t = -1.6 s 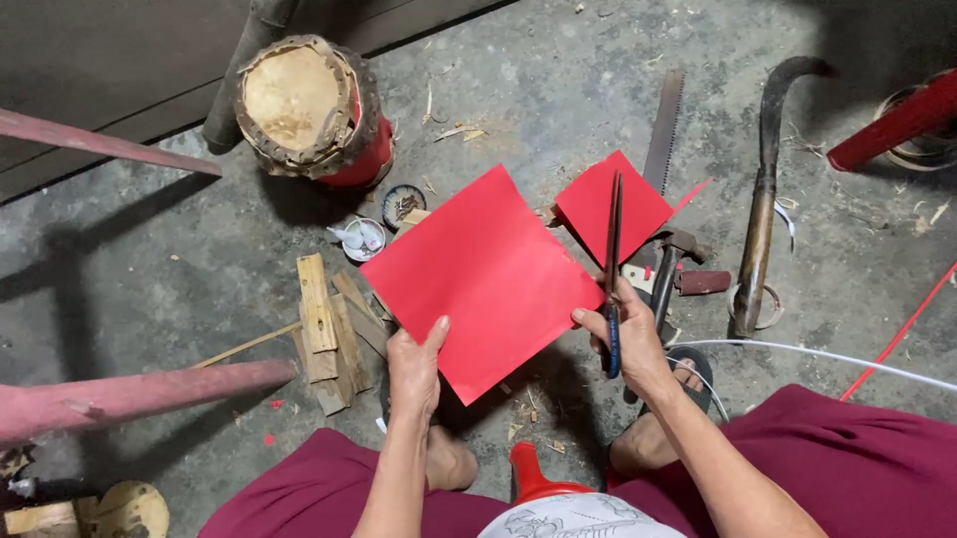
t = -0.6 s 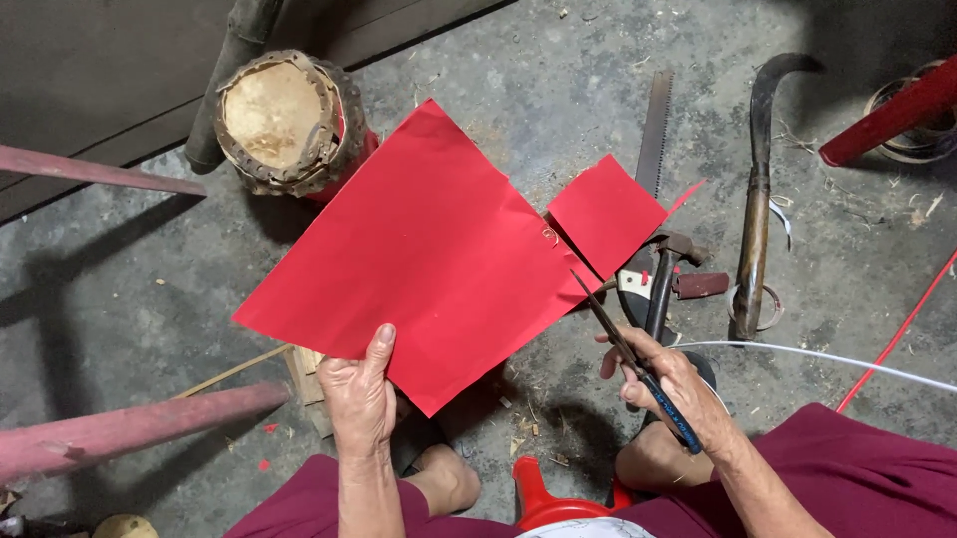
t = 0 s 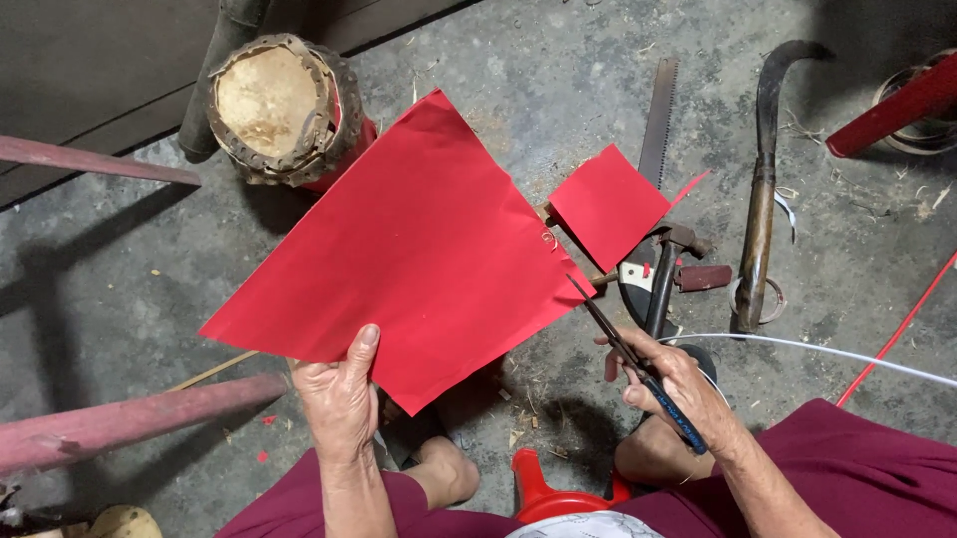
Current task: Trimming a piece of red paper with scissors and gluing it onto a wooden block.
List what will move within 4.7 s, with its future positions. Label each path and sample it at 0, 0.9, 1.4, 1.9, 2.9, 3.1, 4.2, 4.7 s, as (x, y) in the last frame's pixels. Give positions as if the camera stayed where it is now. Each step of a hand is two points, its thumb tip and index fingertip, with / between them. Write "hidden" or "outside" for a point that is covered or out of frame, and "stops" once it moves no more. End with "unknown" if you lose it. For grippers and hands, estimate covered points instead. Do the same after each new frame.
large red paper sheet: (407, 257) (395, 257) (475, 295) (462, 301) (461, 292) (462, 291) (460, 282) (455, 277)
scissors with dark blue handles: (640, 368) (639, 320) (594, 313) (588, 296) (575, 295) (580, 295) (577, 297) (557, 318)
left hand: (373, 329)/(333, 298) (404, 342)/(392, 331) (448, 337)/(436, 319) (409, 314)/(388, 288) (383, 293)/(378, 285) (383, 293)/(379, 286) (491, 300)/(407, 262) (513, 297)/(421, 256)
right hand: (621, 389)/(594, 341) (600, 352)/(606, 308) (552, 339)/(570, 305) (550, 321)/(567, 283) (543, 317)/(558, 280) (546, 314)/(563, 277) (541, 318)/(561, 275) (526, 337)/(545, 288)

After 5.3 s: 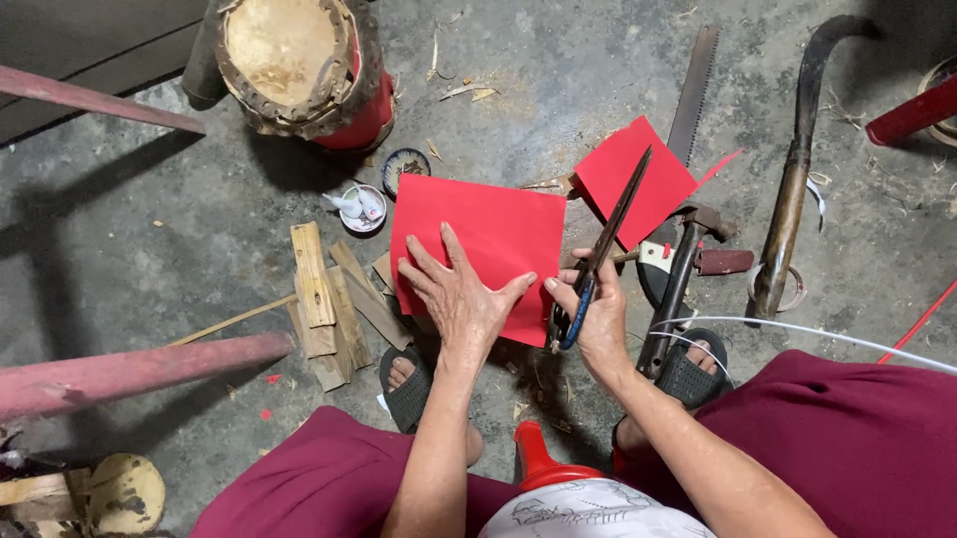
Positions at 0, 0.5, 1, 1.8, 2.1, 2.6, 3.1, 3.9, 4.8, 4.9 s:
large red paper sheet: (480, 254) (482, 261) (511, 270) (564, 310) (480, 242) (439, 218) (463, 236) (452, 230) (465, 243) (481, 254)
scissors with dark blue handles: (598, 257) (587, 248) (635, 234) (792, 251) (803, 258) (699, 364) (686, 369) (682, 369) (686, 377) (688, 378)
left hand: (537, 280)/(442, 227) (456, 261)/(397, 235) (424, 254)/(346, 237) (530, 351)/(524, 339) (444, 338)/(426, 309) (395, 309)/(379, 280) (415, 315)/(395, 279) (406, 319)/(375, 286) (421, 325)/(402, 298) (433, 327)/(414, 298)
right hand: (550, 283)/(577, 253) (538, 276)/(568, 244) (573, 277)/(601, 231) (680, 300)/(714, 238) (721, 287)/(734, 250) (677, 389)/(652, 320) (661, 393)/(636, 329) (657, 400)/(637, 337) (671, 408)/(632, 337) (671, 408)/(638, 326)

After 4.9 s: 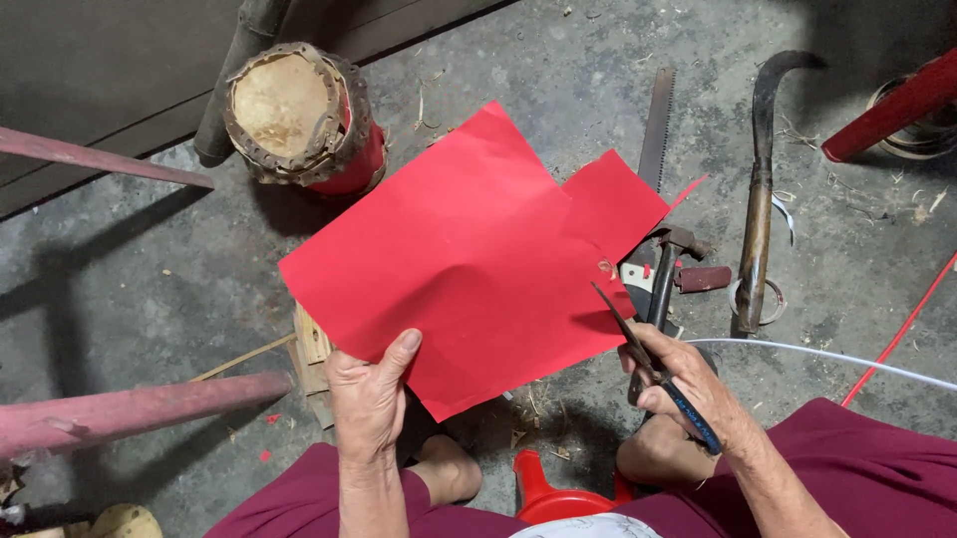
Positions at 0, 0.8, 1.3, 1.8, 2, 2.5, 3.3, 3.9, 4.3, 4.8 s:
large red paper sheet: (456, 266) (465, 267) (465, 267) (471, 271) (471, 276) (478, 280) (487, 283) (486, 281) (510, 300) (509, 304)
scissors with dark blue handles: (656, 371) (651, 362) (652, 361) (657, 362) (654, 365) (661, 364) (658, 360) (654, 355) (668, 348) (664, 349)
left hand: (415, 334)/(397, 308) (424, 338)/(412, 325) (426, 337)/(413, 321) (431, 342)/(416, 312) (430, 342)/(412, 305) (437, 343)/(428, 333) (450, 348)/(442, 330) (450, 349)/(440, 331) (473, 356)/(469, 344) (473, 356)/(468, 343)
right hand: (640, 398)/(609, 328) (633, 396)/(612, 335) (635, 395)/(612, 338) (647, 390)/(606, 342) (647, 393)/(615, 366) (652, 396)/(610, 344) (640, 386)/(614, 339) (636, 390)/(632, 368) (660, 379)/(628, 303) (652, 376)/(626, 312)

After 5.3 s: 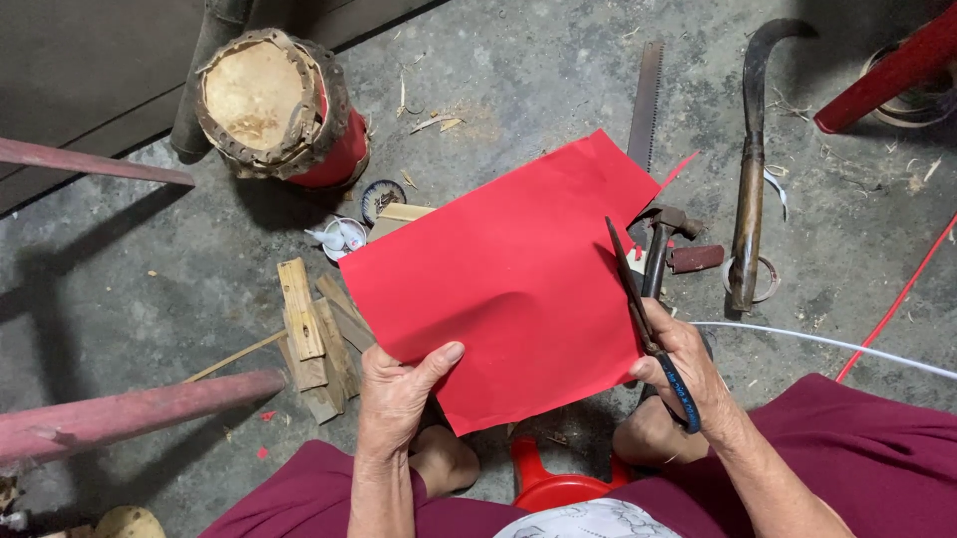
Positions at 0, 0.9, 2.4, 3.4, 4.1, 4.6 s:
large red paper sheet: (493, 294) (504, 304) (506, 306) (515, 317) (506, 317) (518, 330)
scissors with dark blue handles: (649, 332) (656, 329) (650, 318) (647, 309) (640, 305) (644, 299)
left hand: (456, 349)/(452, 339) (466, 357)/(465, 342) (469, 358)/(468, 336) (475, 363)/(474, 343) (468, 362)/(470, 343) (478, 367)/(482, 345)
right hand: (634, 362)/(611, 308) (654, 365)/(618, 299) (641, 347)/(612, 294) (636, 341)/(612, 288) (623, 341)/(608, 300) (637, 329)/(612, 285)

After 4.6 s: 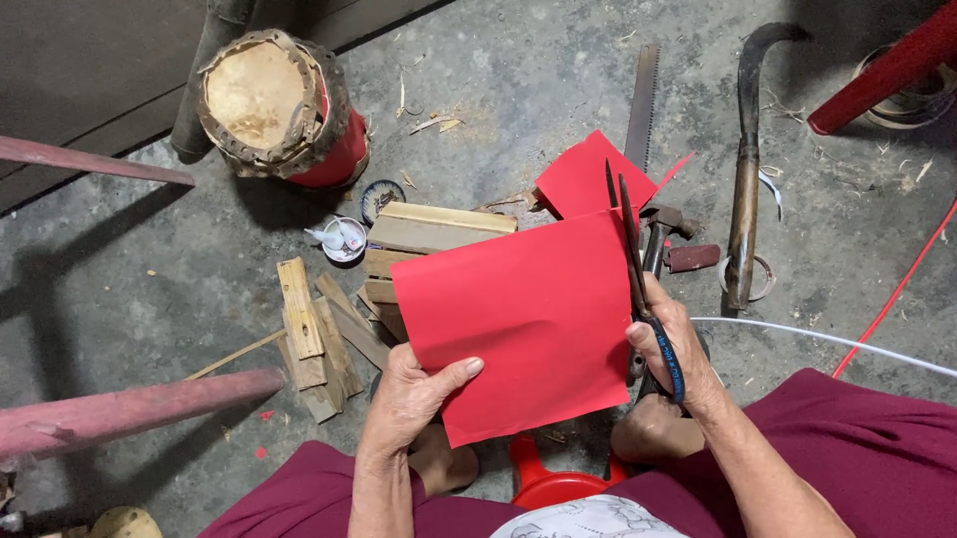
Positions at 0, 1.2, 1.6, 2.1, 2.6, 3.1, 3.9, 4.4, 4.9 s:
large red paper sheet: (516, 327) (412, 271) (368, 264) (429, 288) (436, 280) (441, 276) (442, 274) (438, 275) (432, 282)
scissors with dark blue handles: (640, 296) (658, 284) (642, 283) (617, 293) stops
slatted wooden block: (428, 239) (428, 239) (428, 239) (428, 239) hidden hidden hidden hidden (362, 239)
left hand: (477, 364)/(480, 342) (393, 308)/(375, 295) (354, 306)/(331, 296) (400, 297)/(368, 268) (384, 287)/(361, 268) (391, 284)/(368, 259) (398, 281)/(372, 252) (401, 282)/(373, 252) (413, 294)/(338, 288)
right hand: (633, 326)/(609, 283) (628, 287)/(646, 293) (617, 296)/(664, 287) (580, 273)/(584, 266) (503, 292)/(509, 273) (503, 291)/(506, 269) (501, 287)/(502, 272) (468, 285)/(469, 229) (460, 299)/(456, 243)

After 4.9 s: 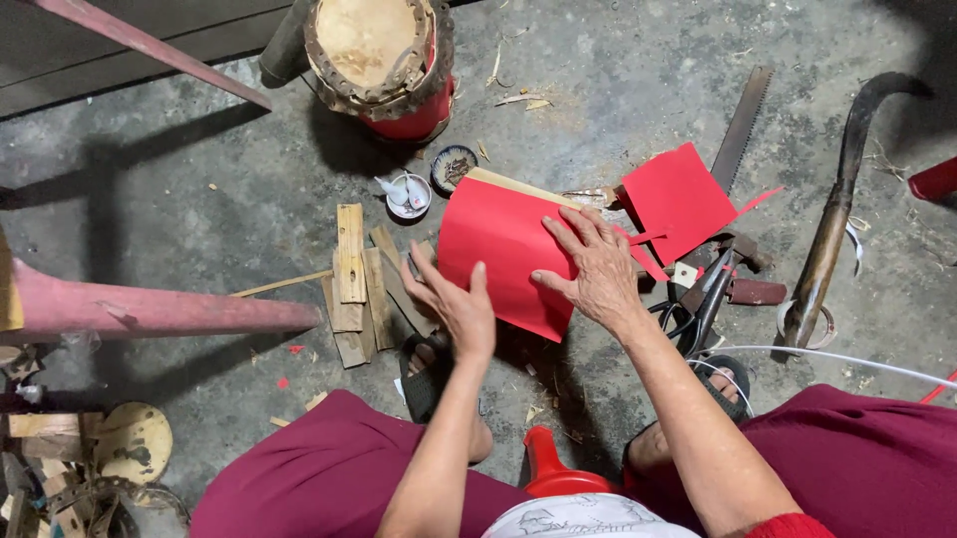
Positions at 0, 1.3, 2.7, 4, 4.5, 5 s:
large red paper sheet: (508, 256) (508, 223) (507, 216) (504, 244) (496, 271) (494, 272)
slatted wooden block: (516, 191) (542, 187) (545, 178) (523, 214) (517, 237) (513, 239)
left hand: (484, 263)/(416, 240) (492, 237)/(454, 236) (543, 304)/(501, 213) (515, 262)/(442, 215) (490, 247)/(437, 203) (487, 250)/(438, 205)
right hand: (533, 278)/(542, 222) (553, 273)/(558, 232) (572, 254)/(575, 254) (552, 271)/(569, 278) (530, 299)/(543, 299) (551, 292)/(592, 281)

